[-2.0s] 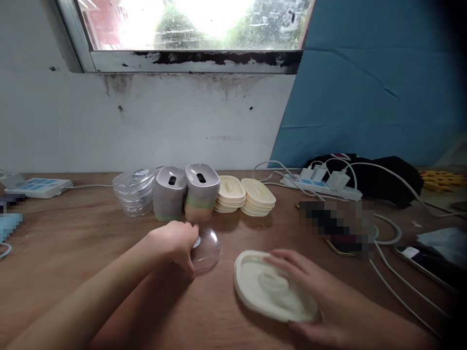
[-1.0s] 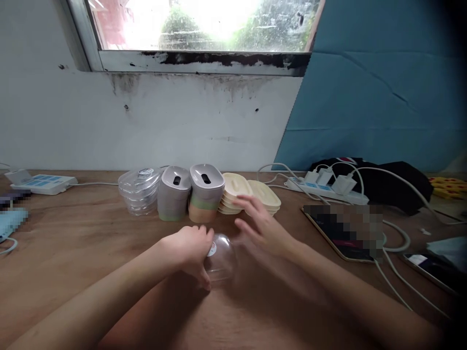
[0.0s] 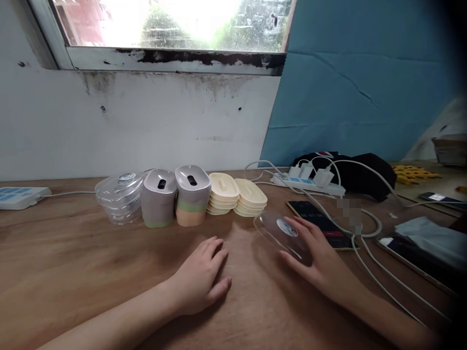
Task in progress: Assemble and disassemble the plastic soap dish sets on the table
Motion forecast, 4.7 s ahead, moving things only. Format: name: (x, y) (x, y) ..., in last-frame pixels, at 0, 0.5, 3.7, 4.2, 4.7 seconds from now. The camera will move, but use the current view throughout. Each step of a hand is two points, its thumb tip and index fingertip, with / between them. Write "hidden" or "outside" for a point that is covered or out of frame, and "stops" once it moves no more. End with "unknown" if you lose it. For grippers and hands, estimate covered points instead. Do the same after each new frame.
clear plastic lid with sticker: (282, 236) (123, 171) (119, 185) stops
left hand: (230, 283)/(230, 255) (114, 145)/(106, 134) (168, 280)/(182, 238) (202, 286)/(212, 249) (202, 281)/(215, 246)
right hand: (282, 246)/(281, 217) (138, 232)/(140, 182) (234, 251)/(224, 225) (224, 266)/(211, 244) (225, 267)/(209, 245)

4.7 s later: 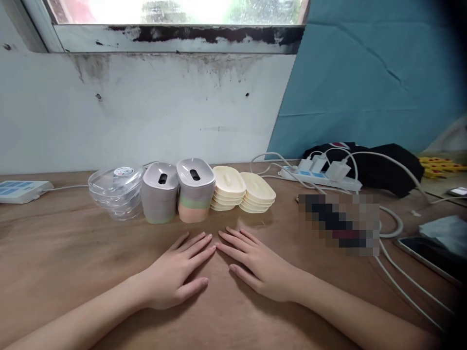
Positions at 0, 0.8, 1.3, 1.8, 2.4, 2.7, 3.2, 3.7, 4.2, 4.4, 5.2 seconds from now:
cream soap dish base: (258, 186) (258, 186) (258, 186) (255, 185) (212, 235) (215, 250) (218, 245) (217, 248) (217, 248) (217, 248) (228, 253)
grey slotted soap dish tray: (196, 174) (196, 174) (196, 174) (196, 174) (196, 174) (196, 174) (196, 174) (196, 174) (195, 174) (195, 175) (207, 237)
left hand: (206, 281)/(220, 245) (205, 279)/(218, 247) (205, 279)/(217, 248) (205, 276)/(216, 248) (182, 237)/(189, 211) (181, 247)/(200, 231) (198, 268)/(216, 264) (176, 239)/(193, 236) (206, 195)/(199, 179) (205, 194)/(201, 182) (198, 273)/(211, 240)
right hand: (231, 267)/(214, 244) (236, 264)/(219, 249) (241, 255)/(229, 256) (262, 199)/(260, 200) (254, 255)/(236, 249) (248, 261)/(230, 265) (245, 264)/(231, 238) (247, 277)/(229, 234) (243, 269)/(228, 235) (242, 269)/(228, 235) (245, 271)/(232, 228)

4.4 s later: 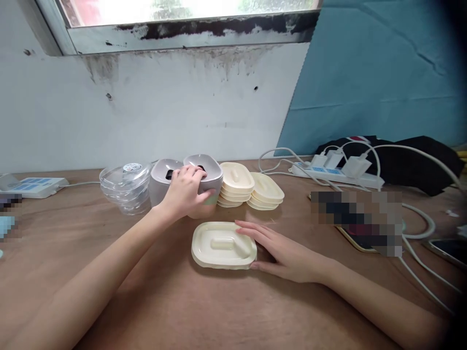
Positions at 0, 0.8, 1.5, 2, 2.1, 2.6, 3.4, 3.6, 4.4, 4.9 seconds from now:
clear plastic lid with sticker: (126, 175) (126, 175) (126, 175) (126, 175) (126, 175) (126, 175) (130, 174) (131, 175) (186, 214) (207, 230)
cream soap dish base: (224, 245) (236, 250) (237, 262) (230, 264) stops
grey slotted soap dish tray: (202, 171) (214, 233) (227, 245) (226, 247) (226, 248) (228, 251) stops
left hand: (212, 190)/(208, 178) (205, 269)/(218, 236) (203, 277)/(228, 261) (206, 281)/(222, 258) (205, 280)/(222, 258) (204, 283)/(224, 239) (133, 175)/(126, 166) (141, 183)/(127, 165) (190, 246)/(178, 193) (199, 256)/(204, 210)
right hand: (251, 267)/(235, 233) (254, 270)/(240, 225) (256, 279)/(245, 214) (256, 272)/(243, 231) (256, 272)/(245, 236) (254, 276)/(238, 229) (254, 276)/(237, 226) (254, 276)/(237, 226) (254, 275)/(239, 224) (256, 277)/(240, 222)

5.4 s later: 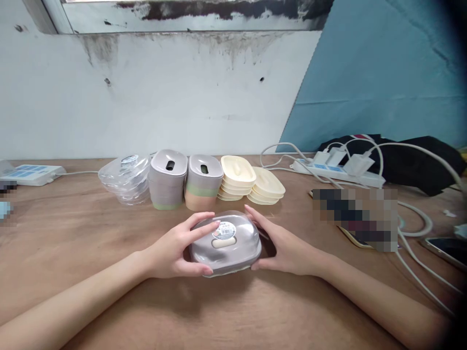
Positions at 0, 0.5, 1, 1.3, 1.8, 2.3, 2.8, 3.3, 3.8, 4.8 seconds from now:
clear plastic lid with sticker: (225, 241) (225, 239) (226, 243) (226, 242) (226, 243) (223, 241) (228, 245) (243, 250) (320, 217) (295, 182)
cream soap dish base: (226, 253) (225, 252) (226, 254) (226, 253) (226, 253) (224, 252) (228, 256) (243, 262) (316, 229) (294, 191)
grey slotted soap dish tray: (225, 245) (224, 244) (226, 246) (226, 245) (226, 246) (224, 244) (228, 249) (243, 254) (319, 221) (295, 187)
left hand: (211, 274)/(223, 224) (213, 266)/(228, 224) (211, 272)/(226, 228) (215, 272)/(226, 229) (215, 280)/(228, 233) (212, 273)/(225, 231) (208, 287)/(224, 225) (214, 283)/(216, 215) (215, 276)/(221, 227) (216, 277)/(224, 232)
right hand: (253, 267)/(245, 205) (251, 265)/(242, 208) (252, 268)/(241, 215) (253, 269)/(241, 221) (252, 262)/(239, 219) (251, 261)/(239, 218) (248, 272)/(236, 221) (272, 279)/(245, 230) (316, 234)/(339, 213) (284, 196)/(304, 179)

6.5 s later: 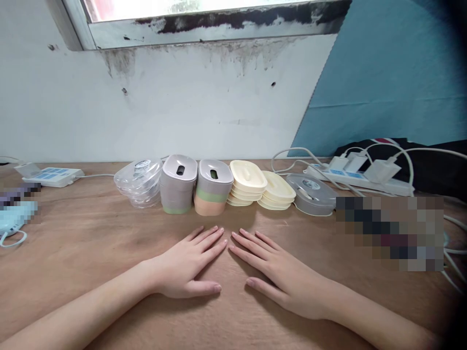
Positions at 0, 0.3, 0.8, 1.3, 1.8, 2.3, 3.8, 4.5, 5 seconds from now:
cream soap dish base: (278, 187) (278, 187) (278, 187) (278, 187) (278, 187) (278, 187) (283, 184) (285, 222) (227, 248)
left hand: (219, 293)/(229, 241) (220, 294)/(229, 241) (220, 294)/(229, 241) (220, 293)/(228, 240) (220, 293)/(229, 241) (219, 293)/(231, 242) (229, 262)/(242, 234) (233, 232)/(243, 209) (213, 278)/(216, 224)

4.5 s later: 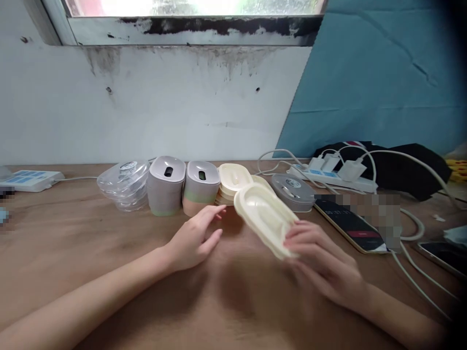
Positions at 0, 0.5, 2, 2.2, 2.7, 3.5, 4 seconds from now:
cream soap dish base: (267, 220) (214, 248) (217, 250) (218, 250) (218, 250) (222, 251) (228, 259)
grey slotted soap dish tray: (202, 174) (202, 174) (202, 174) (204, 174) (200, 154) (200, 224) (221, 243)
left hand: (220, 231)/(229, 209) (201, 278)/(204, 224) (204, 221)/(208, 197) (215, 193)/(208, 181) (210, 168)/(208, 159) (182, 257)/(197, 236) (194, 272)/(215, 260)
right hand: (292, 258)/(287, 255) (242, 265)/(238, 265) (241, 274)/(230, 225) (243, 274)/(231, 225) (243, 274)/(232, 224) (249, 273)/(238, 218) (249, 277)/(236, 230)

